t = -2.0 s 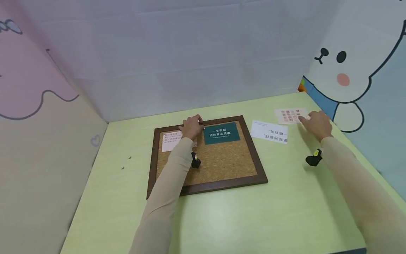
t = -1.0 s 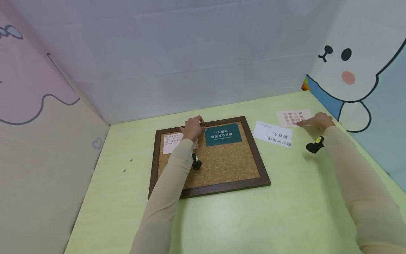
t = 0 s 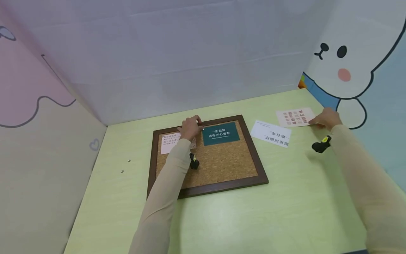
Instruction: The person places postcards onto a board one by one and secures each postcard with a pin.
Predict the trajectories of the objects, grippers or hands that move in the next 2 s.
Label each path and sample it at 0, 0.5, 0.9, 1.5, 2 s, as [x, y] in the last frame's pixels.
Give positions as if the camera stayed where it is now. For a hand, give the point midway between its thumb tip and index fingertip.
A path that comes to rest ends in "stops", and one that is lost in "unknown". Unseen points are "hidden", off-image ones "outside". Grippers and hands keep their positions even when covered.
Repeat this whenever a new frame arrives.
pale pink postcard with columns of red characters: [296, 117] [300, 113] [302, 112] [300, 111] [280, 110]
left hand: [201, 126] [201, 126] [201, 125] [200, 125] [180, 122]
right hand: [312, 122] [319, 120] [320, 120] [316, 120] [296, 119]

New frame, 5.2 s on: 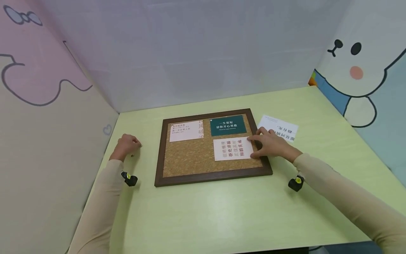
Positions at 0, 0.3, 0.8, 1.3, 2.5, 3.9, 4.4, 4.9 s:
small metal pin: [140, 146] [140, 146] hidden hidden [198, 133] [215, 140] [215, 140] hidden
left hand: [139, 146] [138, 146] [140, 147] [141, 144] [196, 134] [213, 139] [213, 140] [215, 134]

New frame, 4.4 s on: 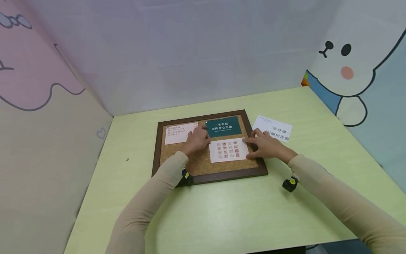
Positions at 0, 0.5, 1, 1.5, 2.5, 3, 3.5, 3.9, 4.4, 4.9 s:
right hand: [243, 149] [243, 149] [260, 135] [280, 135] [274, 135] [276, 136] [274, 135] [279, 136] [283, 128] [285, 130]

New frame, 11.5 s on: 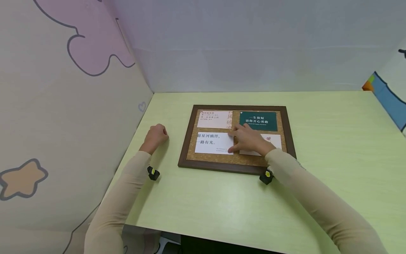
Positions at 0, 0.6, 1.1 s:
small metal pin: [174, 133] [179, 129] [198, 132]
left hand: [163, 137] [178, 129] [195, 131]

